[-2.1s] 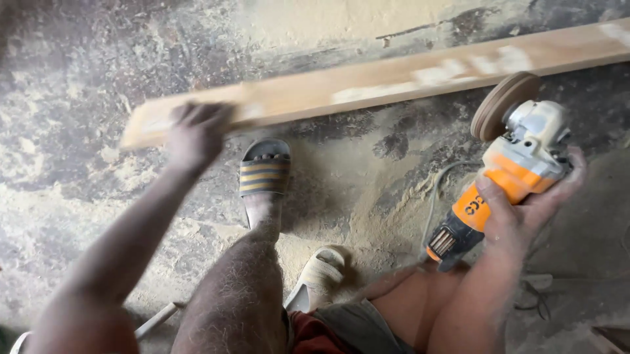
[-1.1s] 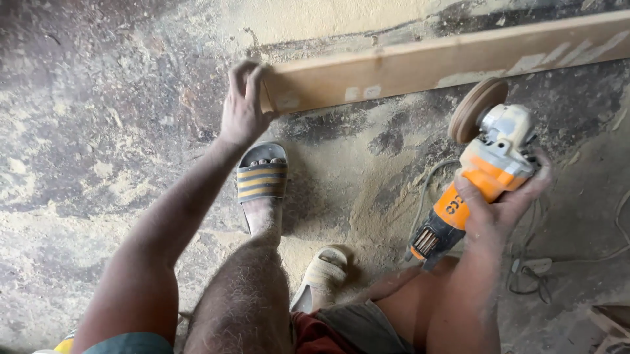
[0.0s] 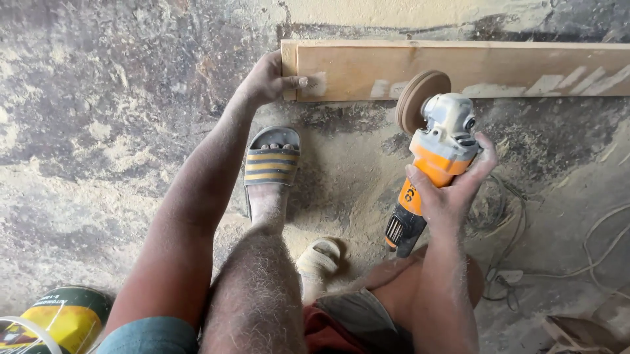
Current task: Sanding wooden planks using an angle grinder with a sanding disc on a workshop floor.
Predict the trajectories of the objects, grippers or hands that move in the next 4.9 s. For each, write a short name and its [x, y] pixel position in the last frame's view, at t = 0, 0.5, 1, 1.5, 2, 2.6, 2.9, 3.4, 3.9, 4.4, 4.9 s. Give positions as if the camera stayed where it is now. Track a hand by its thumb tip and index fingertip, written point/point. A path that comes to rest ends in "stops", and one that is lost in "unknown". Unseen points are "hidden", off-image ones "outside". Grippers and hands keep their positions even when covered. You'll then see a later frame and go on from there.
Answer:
long wooden plank: [463, 69] [454, 97] [453, 93] [451, 92] [456, 94] [470, 95] [479, 97] [461, 96] [460, 93] [487, 96] [480, 99]
orange angle grinder with sanding disc: [433, 165] [388, 154] [316, 153] [325, 153] [376, 157] [437, 164] [443, 156] [378, 163] [303, 151] [535, 161] [405, 157]
left hand: [306, 87]/[304, 69] [316, 106]/[312, 94] [308, 105]/[303, 96] [309, 105]/[303, 99] [310, 104]/[307, 97] [312, 105]/[310, 96] [313, 107]/[310, 97] [311, 105]/[309, 98] [295, 108]/[293, 98] [308, 105]/[314, 91] [312, 106]/[312, 94]
right hand: [411, 164]/[478, 136] [369, 162]/[414, 117] [317, 166]/[330, 123] [326, 160]/[343, 123] [359, 165]/[395, 131] [416, 174]/[463, 140] [417, 162]/[473, 134] [369, 167]/[400, 135] [314, 165]/[324, 122] [511, 160]/[572, 138] [404, 168]/[434, 125]

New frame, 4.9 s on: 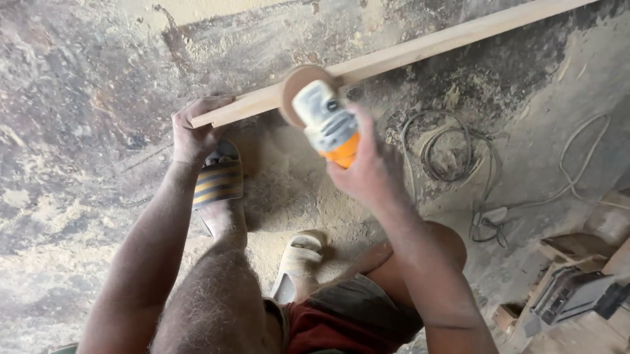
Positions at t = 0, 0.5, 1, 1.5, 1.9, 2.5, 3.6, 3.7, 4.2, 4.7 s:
long wooden plank: [399, 56] [379, 58] [391, 52] [374, 51] [372, 51] [326, 73] [302, 74] [300, 76] [306, 72] [295, 72]
orange angle grinder with sanding disc: [337, 141] [423, 109] [345, 138] [306, 133] [258, 164] [432, 143] [391, 109] [355, 119] [280, 151] [379, 103]
left hand: [236, 113]/[230, 101] [234, 111]/[228, 101] [233, 114]/[227, 102] [228, 114]/[223, 106] [216, 118]/[221, 109] [116, 151]/[108, 135] [149, 131]/[150, 122] [148, 132]/[150, 123] [155, 124]/[143, 121] [163, 118]/[145, 118]
right hand: [341, 151]/[352, 101] [398, 121]/[445, 72] [345, 151]/[356, 98] [301, 146]/[320, 90] [274, 172]/[262, 122] [418, 153]/[463, 116] [362, 116]/[411, 79] [333, 132]/[373, 90] [283, 157]/[290, 121] [362, 120]/[400, 72]

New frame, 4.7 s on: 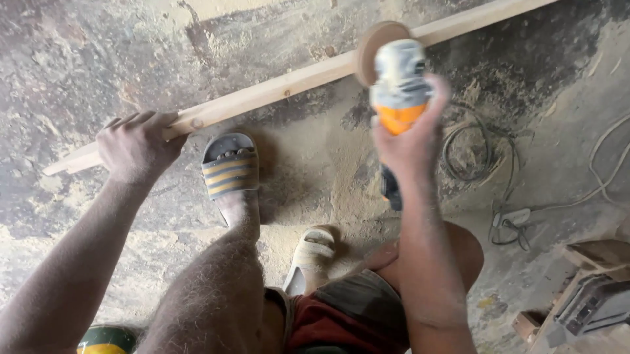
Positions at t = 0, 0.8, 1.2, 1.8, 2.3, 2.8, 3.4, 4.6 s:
long wooden plank: [315, 75] [306, 83] [289, 84] [294, 78] [271, 89] [277, 84] [281, 87] [233, 90]
orange angle grinder with sanding disc: [400, 108] [486, 101] [449, 154] [280, 152] [332, 127] [251, 154] [425, 105] [410, 140]
left hand: [186, 118]/[170, 117] [187, 121]/[175, 117] [80, 160]/[71, 149] [175, 124]/[174, 111] [167, 123]/[167, 117] [143, 118]/[138, 131] [151, 126]/[147, 117] [83, 151]/[77, 138]
right hand: [381, 124]/[423, 77] [468, 112]/[525, 63] [435, 161]/[490, 125] [286, 153]/[288, 115] [319, 136]/[347, 88] [261, 162]/[256, 124] [404, 117]/[450, 70] [394, 146]/[443, 107]

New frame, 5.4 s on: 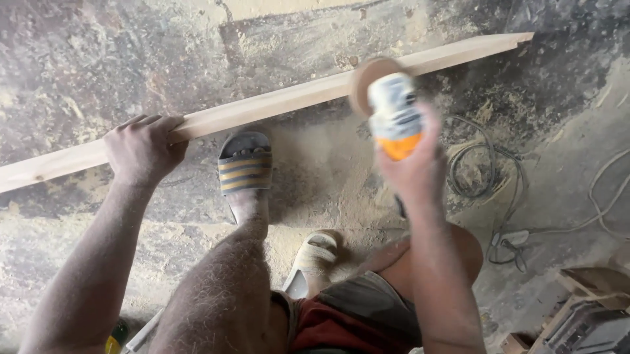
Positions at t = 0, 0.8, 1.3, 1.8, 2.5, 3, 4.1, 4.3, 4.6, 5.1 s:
long wooden plank: [266, 105] [303, 100] [316, 98] [315, 96] [296, 99] [281, 99] [285, 90] [302, 88] [333, 72] [313, 86]
orange angle grinder with sanding disc: [398, 135] [421, 130] [566, 89] [445, 112] [453, 106] [338, 141] [474, 95] [464, 102] [314, 127] [502, 96]
left hand: [178, 121]/[176, 119] [178, 123]/[179, 118] [186, 123]/[178, 121] [182, 125]/[173, 121] [178, 122]/[177, 119] [173, 119]/[173, 115] [99, 138]/[89, 138] [116, 133]/[104, 131] [110, 132]/[102, 127] [117, 137]/[106, 135]
right hand: [384, 147]/[418, 103] [409, 144]/[456, 95] [543, 99]/[618, 58] [435, 127]/[481, 77] [436, 126]/[485, 71] [337, 149]/[359, 102] [460, 104]/[510, 55] [443, 114]/[489, 63] [323, 138]/[336, 92] [482, 107]/[535, 63]

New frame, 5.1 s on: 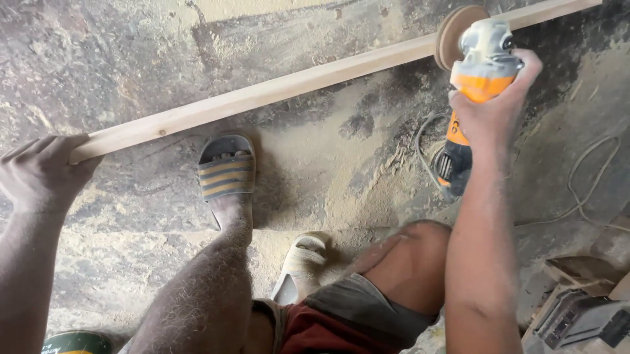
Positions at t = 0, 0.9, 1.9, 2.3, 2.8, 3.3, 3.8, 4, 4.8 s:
long wooden plank: [295, 84] [271, 89] [349, 64] [369, 50] [393, 26] [400, 25] [402, 24] [393, 32] [392, 17]
orange angle grinder with sanding disc: [478, 91] [401, 120] [472, 94] [346, 115] [372, 180] [423, 192] [381, 169] [369, 169] [314, 137]
left hand: [94, 139]/[81, 136] [104, 129]/[95, 131] [186, 119]/[191, 107] [190, 102]/[181, 110] [189, 90]/[171, 75] [196, 86]/[198, 45] [185, 103]/[162, 68] [203, 122]/[188, 72] [229, 83]/[150, 18]
right hand: [459, 102]/[508, 58] [382, 134]/[420, 86] [447, 91]/[502, 57] [343, 125]/[367, 78] [353, 188]/[394, 147] [407, 199]/[461, 171] [373, 170]/[377, 149] [359, 170]/[364, 147] [314, 152]/[331, 105]

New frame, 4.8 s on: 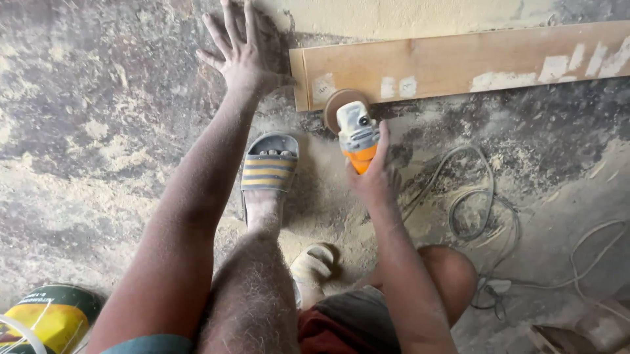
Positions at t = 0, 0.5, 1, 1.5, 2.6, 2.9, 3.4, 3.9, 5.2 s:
orange angle grinder with sanding disc: [360, 148] [365, 134] [344, 128] [350, 114] [350, 83] [338, 79] [438, 89] [476, 83] [434, 81]
left hand: [292, 80]/[246, 4] [289, 82]/[245, 5] [282, 82]/[248, 6] [276, 81]/[247, 6] [278, 80]/[240, 5] [271, 80]/[239, 4] [293, 81]/[242, 3] stops
right hand: [355, 161]/[386, 123] [359, 150]/[393, 110] [345, 148]/[368, 103] [348, 134]/[375, 88] [349, 105]/[375, 52] [339, 104]/[367, 48] [426, 117]/[468, 66] [461, 109]/[515, 66] [427, 107]/[468, 56]

